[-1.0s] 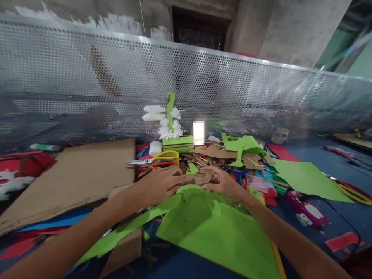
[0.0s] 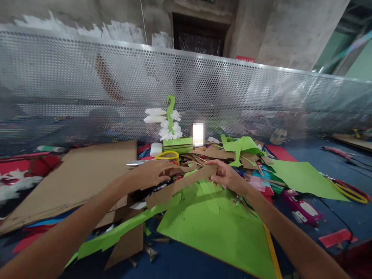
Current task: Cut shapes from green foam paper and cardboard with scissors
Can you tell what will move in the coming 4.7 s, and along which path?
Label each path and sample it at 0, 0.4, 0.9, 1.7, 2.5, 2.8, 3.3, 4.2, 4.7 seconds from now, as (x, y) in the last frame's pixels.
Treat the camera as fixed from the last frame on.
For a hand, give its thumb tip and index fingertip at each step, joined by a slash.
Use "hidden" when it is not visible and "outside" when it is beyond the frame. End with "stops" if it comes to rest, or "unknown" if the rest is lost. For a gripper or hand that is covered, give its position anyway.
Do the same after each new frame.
brown cardboard strip: (181, 184) (177, 189) (184, 159) (189, 187) (178, 163) (178, 167) (179, 171) (164, 157) (157, 149)
hook-shaped cardboard template: (174, 171) hidden hidden hidden (168, 186) stops
left hand: (169, 176)/(180, 168) (175, 181)/(183, 181) (195, 174)/(193, 176) (183, 190)/(186, 190) (181, 161)/(181, 158) (179, 161)/(175, 159) (179, 165)/(179, 160) (164, 151)/(161, 148) (155, 146)/(151, 143)
right hand: (210, 179)/(206, 165) (209, 183)/(205, 169) (198, 185)/(207, 169) (202, 175)/(202, 160) (199, 180)/(207, 179) (218, 162)/(218, 164) (232, 175)/(232, 167) (245, 165)/(240, 163) (209, 177)/(206, 176)

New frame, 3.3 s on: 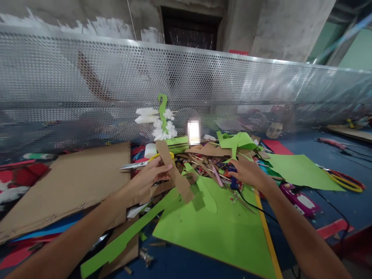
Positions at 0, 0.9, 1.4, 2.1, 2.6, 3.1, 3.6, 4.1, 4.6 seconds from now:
brown cardboard strip: (174, 171) (158, 158) (150, 150) (141, 152) (135, 154) (136, 144) (174, 163) (182, 161) (182, 157)
scissors with red and yellow handles: (145, 164) (145, 164) (145, 164) (145, 164) (149, 163) (166, 161) (203, 163) (211, 163) (220, 163)
left hand: (174, 166)/(173, 160) (157, 152)/(154, 149) (147, 147)/(143, 144) unknown
right hand: (229, 171)/(229, 164) (241, 161)/(237, 159) (205, 175)/(202, 174) (195, 176)/(196, 176) (157, 166)/(154, 157) (169, 165)/(169, 154) (196, 168)/(197, 162) unknown

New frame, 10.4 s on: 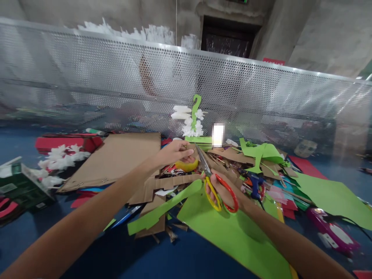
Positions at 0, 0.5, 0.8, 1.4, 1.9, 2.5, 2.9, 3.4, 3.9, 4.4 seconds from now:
brown cardboard strip: (214, 165) (198, 152) (198, 152) (200, 153) (200, 152) (203, 154) (203, 153) (205, 153) (215, 155) (219, 153)
scissors with red and yellow handles: (210, 176) (214, 172) (214, 172) (217, 171) (216, 170) (219, 170) (220, 170) (222, 169) stops
left hand: (197, 153)/(193, 154) (203, 150)/(199, 160) (203, 152)/(198, 163) (204, 152)/(195, 161) (202, 152)/(194, 161) (203, 156)/(194, 164) (203, 156)/(193, 163) (202, 149)/(197, 160) stops
right hand: (207, 174)/(202, 182) (208, 177)/(208, 179) (208, 177)/(206, 179) (212, 177)/(212, 168) (209, 175)/(212, 176) (214, 175)/(214, 177) (215, 173)/(214, 178) (219, 174)/(214, 175) (218, 175)/(217, 174) (221, 174)/(215, 173)

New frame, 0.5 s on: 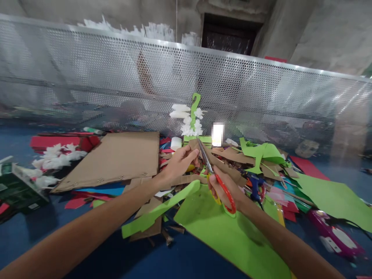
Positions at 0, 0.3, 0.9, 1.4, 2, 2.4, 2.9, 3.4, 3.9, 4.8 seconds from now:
brown cardboard strip: (196, 152) (197, 152) (198, 153) (199, 152) (201, 154) (201, 153) (203, 153) (214, 155) (218, 153) (221, 153)
scissors with red and yellow handles: (213, 173) (212, 173) (215, 172) (215, 171) (218, 171) (218, 171) (221, 170) stops
right hand: (207, 178)/(206, 180) (206, 178)/(205, 180) (210, 178)/(210, 168) (208, 176)/(210, 176) (212, 176)/(213, 178) (213, 174)/(212, 179) (217, 175)/(213, 176) (217, 176)/(215, 174) (220, 175)/(214, 173) (218, 179)/(211, 173)

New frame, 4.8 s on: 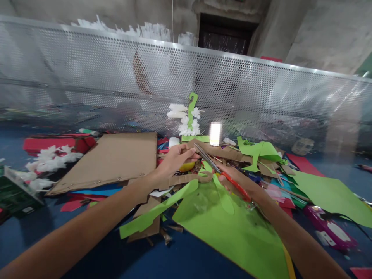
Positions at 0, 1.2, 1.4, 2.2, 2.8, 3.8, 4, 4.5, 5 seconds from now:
brown cardboard strip: (218, 152) (217, 155) (217, 155) (221, 156) (222, 154) (223, 153) (223, 154) (228, 150) (228, 143)
scissors with red and yellow handles: (220, 170) (216, 171) (216, 172) (216, 173) (213, 175) (215, 172) (216, 171) (216, 173) (213, 173)
right hand: (216, 177)/(209, 172) (212, 175)/(212, 179) (211, 176)/(210, 179) (211, 176)/(209, 179) (207, 177)/(208, 179) (209, 175)/(207, 176) (211, 176)/(209, 177) (212, 177)/(208, 179) (209, 176)/(207, 177)

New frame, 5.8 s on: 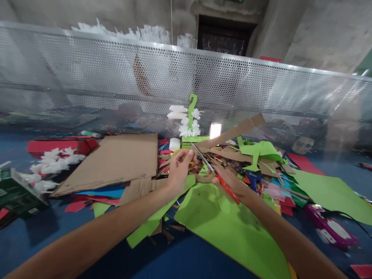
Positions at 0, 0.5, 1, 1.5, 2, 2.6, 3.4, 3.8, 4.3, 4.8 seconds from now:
brown cardboard strip: (229, 135) (231, 144) (236, 148) (244, 159) (213, 146) (200, 164) (222, 160) (229, 154) (228, 155) (221, 157)
hook-shaped cardboard template: (159, 184) (159, 184) (159, 184) (159, 184) (159, 184) (159, 184) (165, 181) (177, 166) (195, 143) (224, 170)
scissors with red and yellow handles: (214, 173) (219, 183) (229, 188) stops
left hand: (195, 149)/(193, 155) (197, 150)/(195, 157) (211, 166)/(206, 174) (216, 172)/(208, 178) (193, 149)/(187, 152) (186, 144)/(179, 148) (177, 186)/(178, 178) unknown
right hand: (210, 178)/(208, 175) (220, 186)/(218, 178) (218, 164)/(212, 170) (211, 171)/(212, 175) (225, 171)/(230, 179) (216, 178)/(212, 171) (222, 177)/(217, 166) (228, 161)/(225, 158) (219, 162)/(219, 161) (209, 175)/(207, 176)

